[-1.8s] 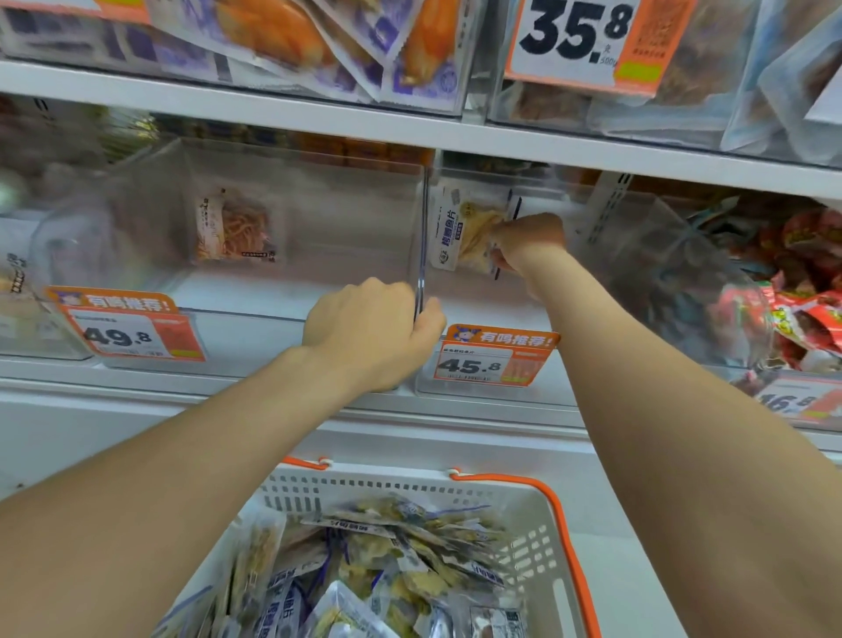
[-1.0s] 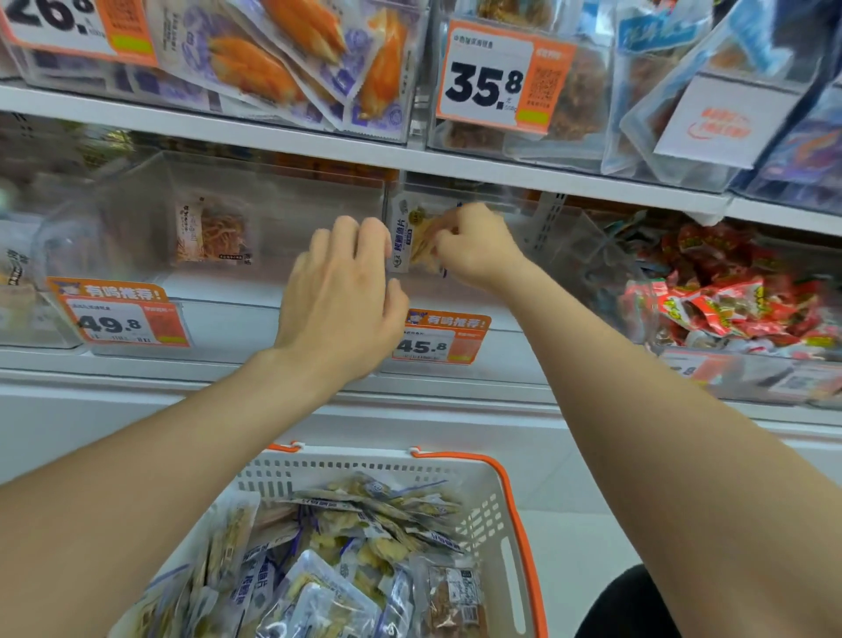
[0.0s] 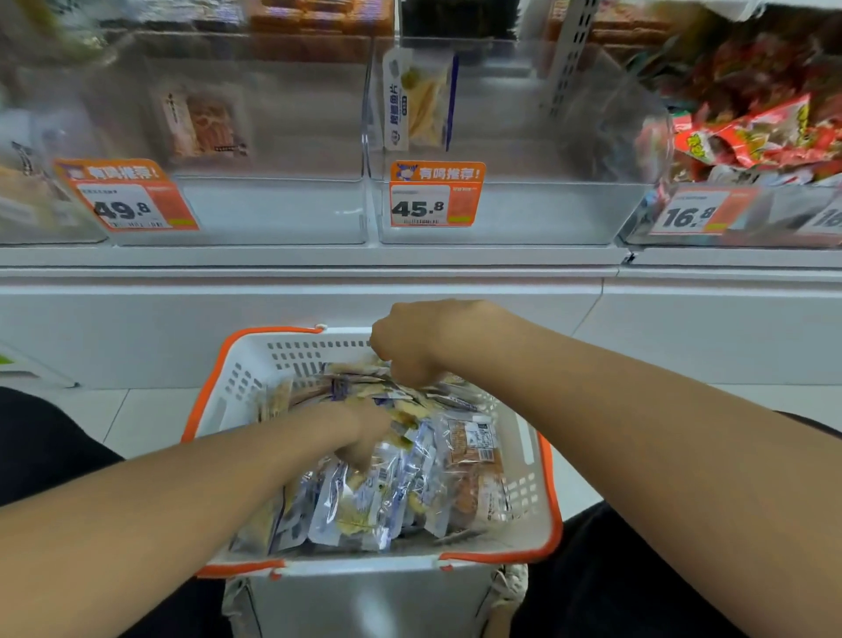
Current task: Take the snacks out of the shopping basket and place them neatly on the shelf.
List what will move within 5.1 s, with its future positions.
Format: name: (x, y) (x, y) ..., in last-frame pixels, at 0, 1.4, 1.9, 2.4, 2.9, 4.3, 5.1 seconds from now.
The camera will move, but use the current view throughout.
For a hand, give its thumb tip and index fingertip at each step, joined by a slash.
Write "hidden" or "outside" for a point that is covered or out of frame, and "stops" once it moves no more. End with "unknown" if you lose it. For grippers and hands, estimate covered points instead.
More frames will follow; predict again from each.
clear fish snack packet with white and blue label: (359, 497) (413, 216) (465, 87) (422, 99) stops
clear fish snack packet with white and blue label: hidden hidden hidden hidden hidden (374, 485) (384, 432)
left hand: (362, 459)/(359, 449) (375, 182)/(385, 190) (390, 139)/(371, 90) (403, 130)/(389, 184) (401, 132)/(387, 179) (362, 468)/(400, 434) (401, 440)/(407, 407)
right hand: (406, 353)/(406, 356) (413, 164)/(453, 188) (492, 83)/(491, 85) (442, 73)/(446, 86) (437, 122)/(436, 119) (421, 336)/(436, 341) (420, 311)/(415, 311)

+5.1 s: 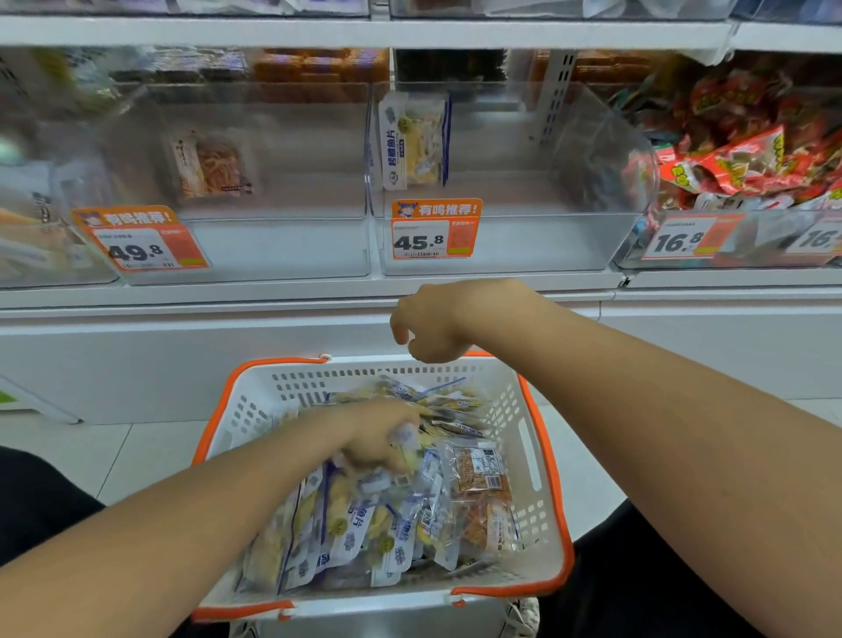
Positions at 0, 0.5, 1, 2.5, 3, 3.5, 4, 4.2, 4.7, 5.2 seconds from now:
clear fish snack packet with white and blue label: (391, 460) (405, 325) (415, 280) (412, 139) (413, 138) (413, 137) (414, 144) stops
clear fish snack packet with white and blue label: hidden hidden hidden hidden hidden hidden hidden hidden (392, 504) (425, 385)
left hand: (407, 468)/(413, 434) (382, 300)/(391, 288) (352, 247)/(354, 291) (405, 181)/(386, 231) (404, 173)/(391, 229) (419, 194)/(409, 196) (410, 387)/(392, 387) (394, 467)/(392, 453) (350, 500)/(365, 499) (411, 336)/(410, 343)
right hand: (423, 339)/(418, 339) (460, 368)/(390, 278) (436, 269)/(430, 262) (430, 145)/(431, 145) (423, 169)/(417, 165) (441, 147)/(430, 156) (412, 273)/(427, 278) (431, 385)/(437, 384) (417, 414)/(412, 414) (444, 379)/(448, 334)

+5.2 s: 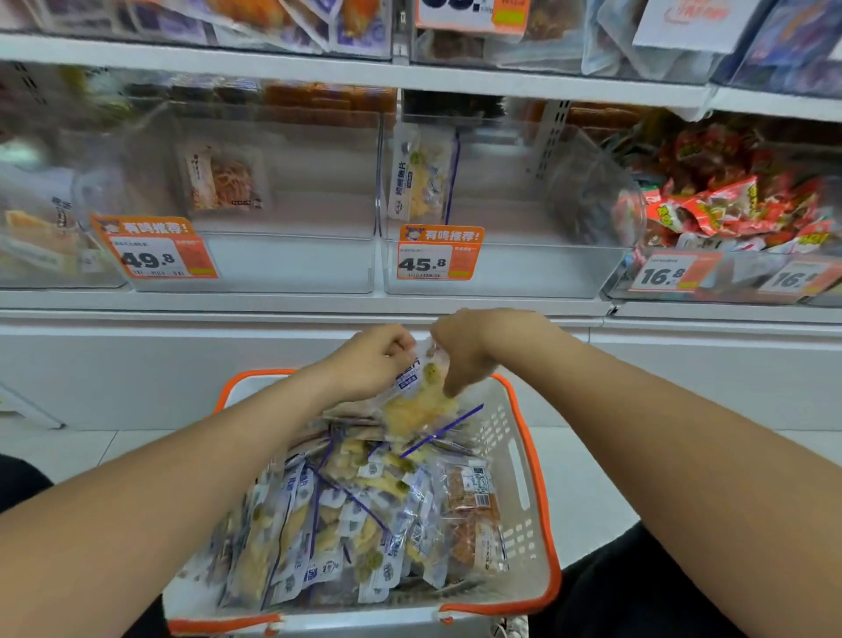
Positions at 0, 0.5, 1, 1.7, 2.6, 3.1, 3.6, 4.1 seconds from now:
clear fish snack packet with white and blue label: (424, 401) (430, 219) (456, 179) (426, 182) (425, 172) (424, 163) stops
left hand: (412, 353)/(411, 360) (374, 181)/(381, 183) (444, 247)/(400, 249) (427, 262)/(405, 241) (427, 259)/(404, 234) (427, 236)/(407, 202) (402, 468)/(382, 451) (418, 517)/(429, 496)
right hand: (443, 396)/(447, 353) (443, 216)/(444, 222) (481, 169)/(480, 172) (437, 200)/(445, 199) (424, 212)/(413, 197) (458, 168)/(444, 173) (420, 349)/(431, 346) (449, 421)/(450, 429)

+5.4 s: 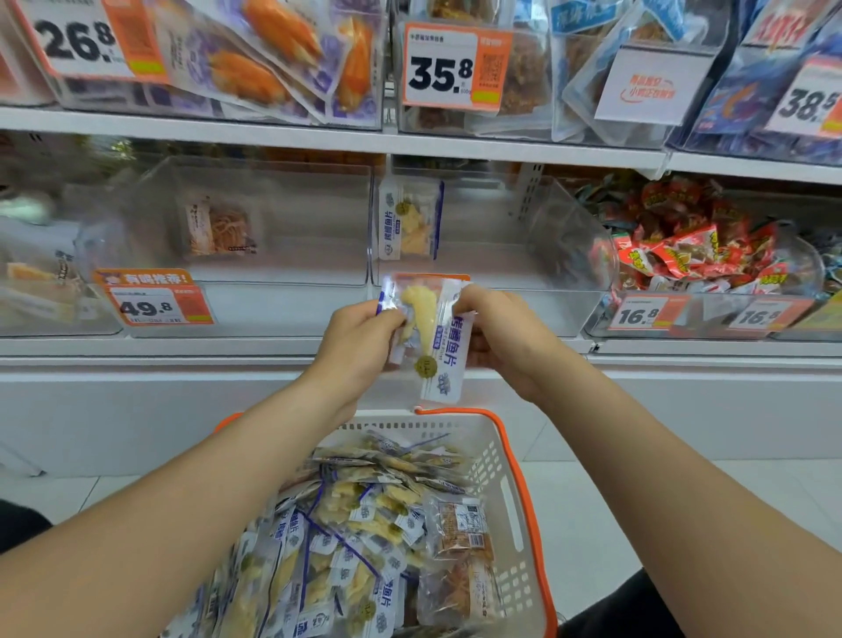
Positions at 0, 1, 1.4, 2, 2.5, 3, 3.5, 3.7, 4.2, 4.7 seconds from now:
clear fish snack packet with white and blue label: (428, 333) (454, 215) (410, 231) (409, 225) (431, 216) (428, 240) (438, 218) (418, 232) (413, 224) (409, 224)
left hand: (398, 315)/(410, 330) (397, 302)/(391, 282) (397, 306)/(383, 284) (395, 308)/(383, 286) (412, 240)/(401, 253) (393, 221)/(384, 213) (412, 253)/(397, 255) (408, 253)/(395, 292) stops
right hand: (457, 311)/(443, 321) (479, 232)/(486, 232) (438, 232)/(442, 239) (429, 224)/(428, 230) (462, 193)/(459, 196) (439, 203)/(432, 220) (459, 214)/(463, 213) (441, 231)/(442, 216) (425, 219)/(446, 239) (416, 235)/(422, 240)

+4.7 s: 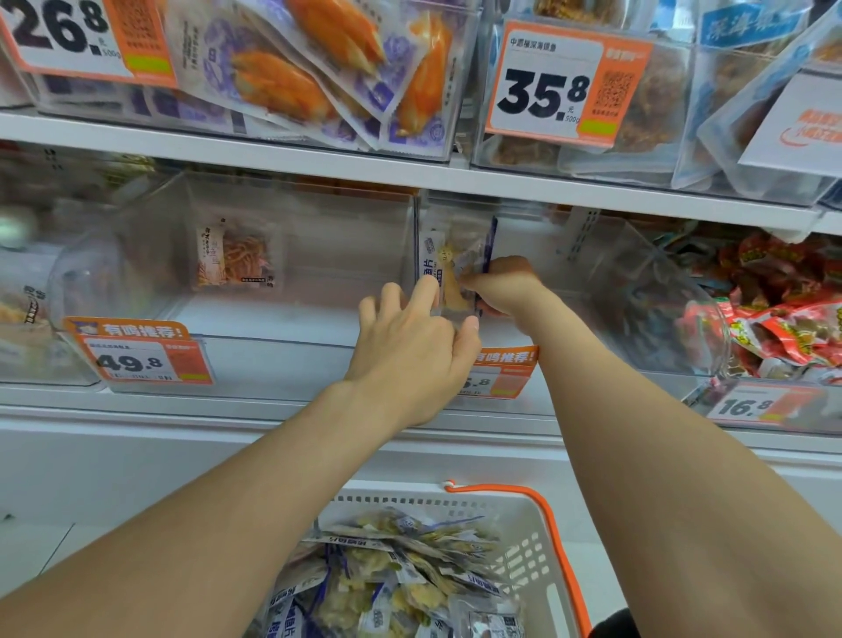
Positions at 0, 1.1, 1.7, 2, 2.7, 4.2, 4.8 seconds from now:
left hand: (469, 313)/(446, 361) (476, 316)/(446, 359) (475, 315)/(444, 363) (473, 316)/(442, 363) (474, 316)/(450, 363) (433, 563)/(403, 562) outside
right hand: (462, 281)/(469, 286) (472, 268)/(510, 256) (436, 283)/(489, 266) (445, 288)/(477, 275) (451, 310)/(476, 288) (477, 381)/(493, 397) (488, 636)/(482, 630)

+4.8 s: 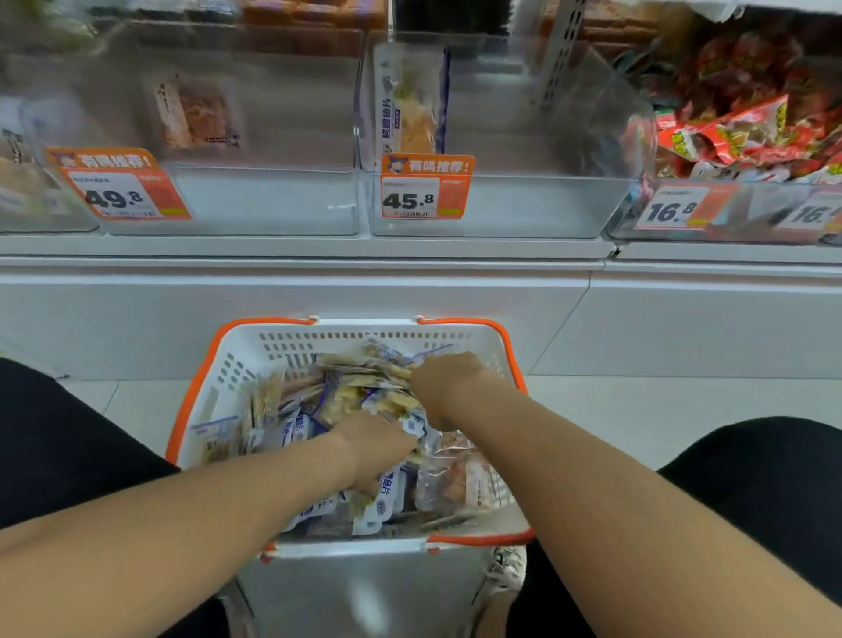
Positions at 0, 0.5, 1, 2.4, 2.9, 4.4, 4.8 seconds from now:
clear fish snack packet with white and blue label: (395, 441) (372, 437) (387, 359) (415, 169) (435, 105) (413, 117) (409, 113)
left hand: (372, 480)/(388, 453) (364, 427)/(361, 434) (347, 301)/(361, 313) (399, 146)/(400, 110) (408, 174)/(386, 166) (397, 199)/(369, 188) (396, 198)/(368, 188)
right hand: (442, 401)/(437, 397) (404, 369)/(392, 364) (434, 305)/(426, 305) (429, 188)/(462, 126) (442, 108)/(463, 107) (408, 135)/(439, 128) (407, 129)/(429, 140)

